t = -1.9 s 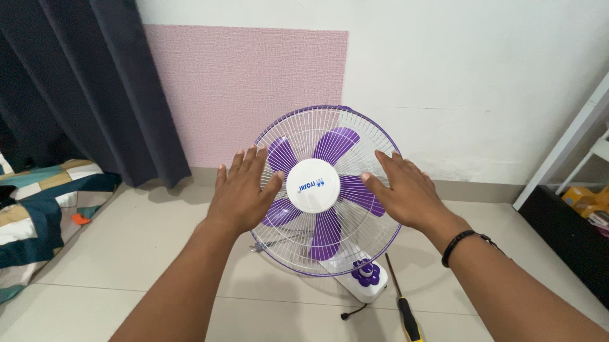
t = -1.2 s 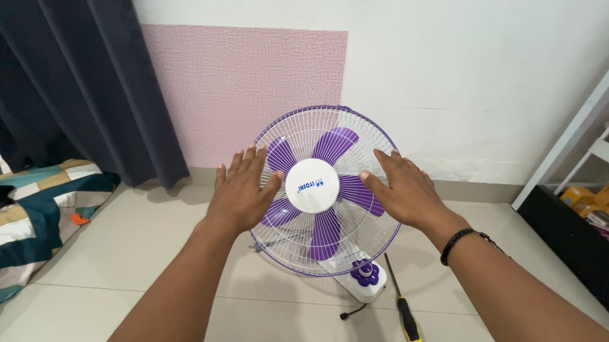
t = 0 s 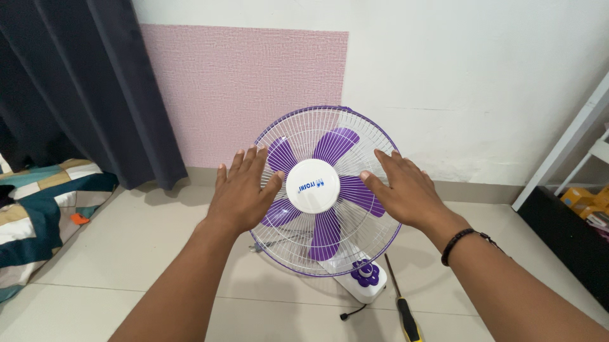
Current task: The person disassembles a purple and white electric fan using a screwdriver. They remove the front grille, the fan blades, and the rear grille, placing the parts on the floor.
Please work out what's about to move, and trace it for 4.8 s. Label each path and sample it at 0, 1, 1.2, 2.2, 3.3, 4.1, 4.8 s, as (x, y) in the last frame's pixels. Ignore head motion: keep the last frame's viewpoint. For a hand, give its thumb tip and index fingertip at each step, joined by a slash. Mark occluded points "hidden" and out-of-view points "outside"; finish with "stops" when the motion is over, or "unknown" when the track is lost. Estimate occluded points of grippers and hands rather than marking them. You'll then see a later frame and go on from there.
purple and white electric fan: (322, 195) (322, 195) (322, 195) (311, 190) (322, 212) (324, 238) (323, 244)
black and yellow screwdriver: (401, 299) (401, 299) (399, 307) (384, 126) (380, 126) (374, 117) (347, 114)
left hand: (281, 176)/(262, 150) (278, 200)/(266, 214) (283, 195)/(271, 212) (293, 170)/(265, 136) (272, 121)/(257, 144) (297, 126)/(305, 121) (328, 129)/(324, 132)
right hand: (363, 175)/(380, 155) (413, 289)/(431, 279) (404, 339)/(427, 331) (385, 140)/(396, 155) (383, 141)/(395, 157) (379, 133)/(392, 146) (353, 137)/(357, 139)

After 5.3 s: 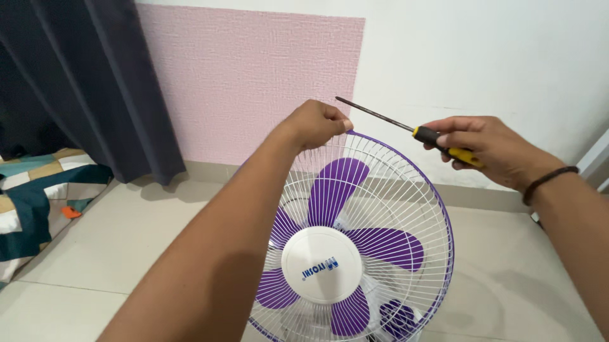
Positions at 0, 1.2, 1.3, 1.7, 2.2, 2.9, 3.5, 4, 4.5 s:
black and yellow screwdriver: (412, 130) (440, 144) (440, 145) (438, 133) (436, 135) (436, 122) (433, 128) (432, 127) (426, 135)
left hand: (353, 125)/(348, 129) (348, 133)/(342, 134) (349, 133)/(342, 133) (349, 132)/(341, 135) (345, 130)/(341, 131) (339, 131)/(336, 132) (327, 132)/(333, 129) (329, 132)/(335, 130) (331, 134)/(332, 134)
right hand: (438, 141)/(422, 137) (473, 146)/(466, 144) (475, 146)/(467, 143) (475, 141)/(476, 122) (487, 106)/(477, 140) (479, 119)/(483, 107) (481, 107)/(474, 128) (478, 119)/(470, 112) (475, 113)/(460, 135)

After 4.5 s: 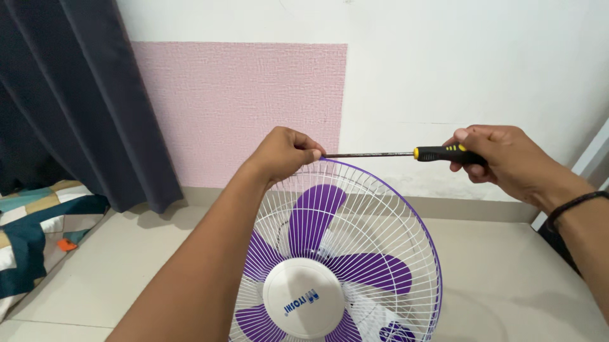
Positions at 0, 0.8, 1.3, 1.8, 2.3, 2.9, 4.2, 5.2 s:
black and yellow screwdriver: (413, 154) (413, 153) (419, 157) (417, 155) (414, 160) (414, 162) (413, 157) (414, 170)
left hand: (318, 156)/(321, 156) (320, 158)/(322, 158) (323, 164)/(325, 163) (323, 163)/(325, 162) (321, 163)/(323, 163) (306, 161)/(319, 152) (306, 162)/(310, 158) (312, 159)/(315, 156)
right hand: (458, 132)/(446, 152) (452, 153)/(448, 145) (471, 119)/(456, 154) (455, 158)/(452, 150) (451, 140)/(450, 165) (460, 133)/(449, 161) (447, 154)/(446, 141) (461, 145)/(446, 174)

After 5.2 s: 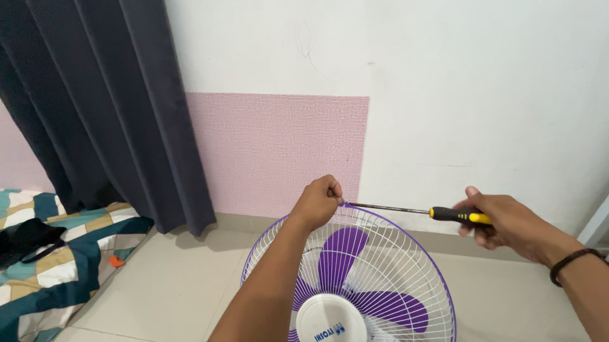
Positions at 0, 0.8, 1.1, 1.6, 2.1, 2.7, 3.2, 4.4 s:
right hand: (470, 192)/(458, 217) (469, 182)/(463, 211) (463, 200)/(462, 196) (466, 187)/(472, 221) (466, 181)/(458, 202) (422, 213)/(419, 225) (415, 219)/(426, 227) (400, 212)/(403, 220)

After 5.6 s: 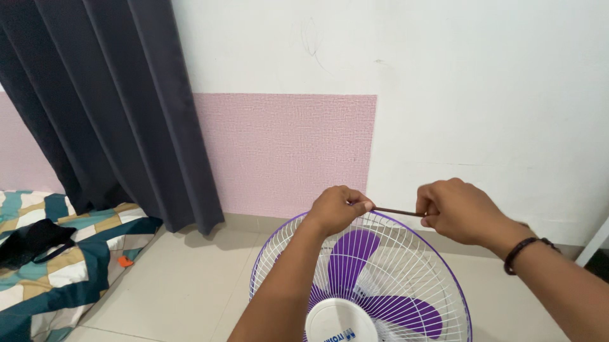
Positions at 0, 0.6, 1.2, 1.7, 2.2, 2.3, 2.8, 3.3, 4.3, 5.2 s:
left hand: (371, 206)/(368, 206) (371, 208)/(365, 208) (371, 208)/(367, 207) (370, 207)/(365, 207) (369, 209)/(364, 208) (371, 209)/(366, 209) (371, 209)/(366, 208) (372, 209)/(367, 208) (348, 205)/(357, 200) (356, 208)/(364, 208)
right hand: (427, 223)/(429, 220) (416, 226)/(426, 224) (416, 220)/(424, 219) (416, 220)/(425, 219) (403, 224)/(415, 225) (401, 213)/(409, 227) (397, 209)/(405, 224) (396, 211)/(405, 222) (393, 212)/(402, 217) (390, 217)/(394, 211)

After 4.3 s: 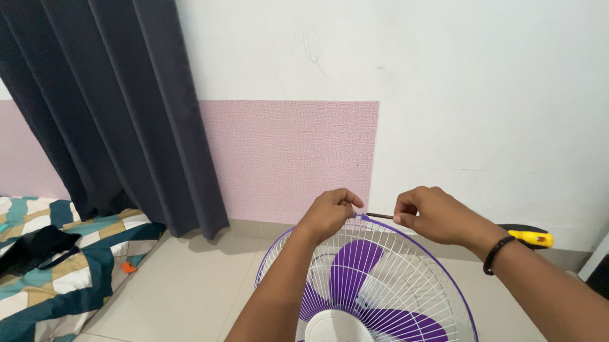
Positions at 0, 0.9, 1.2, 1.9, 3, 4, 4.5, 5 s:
black and yellow screwdriver: (458, 226) (450, 225) (440, 224) (455, 235) (460, 238) (464, 234) (467, 234) (465, 228)
left hand: (350, 212)/(359, 208) (358, 216)/(366, 216) (356, 216)/(366, 216) (357, 216)/(367, 217) (377, 217)/(370, 217) stops
right hand: (395, 219)/(405, 225) (392, 225)/(396, 219) (392, 220)/(398, 220) (402, 230)/(403, 229) (416, 233)/(426, 242) (412, 229)/(417, 231) (407, 221)/(410, 234) (398, 221)/(407, 228)

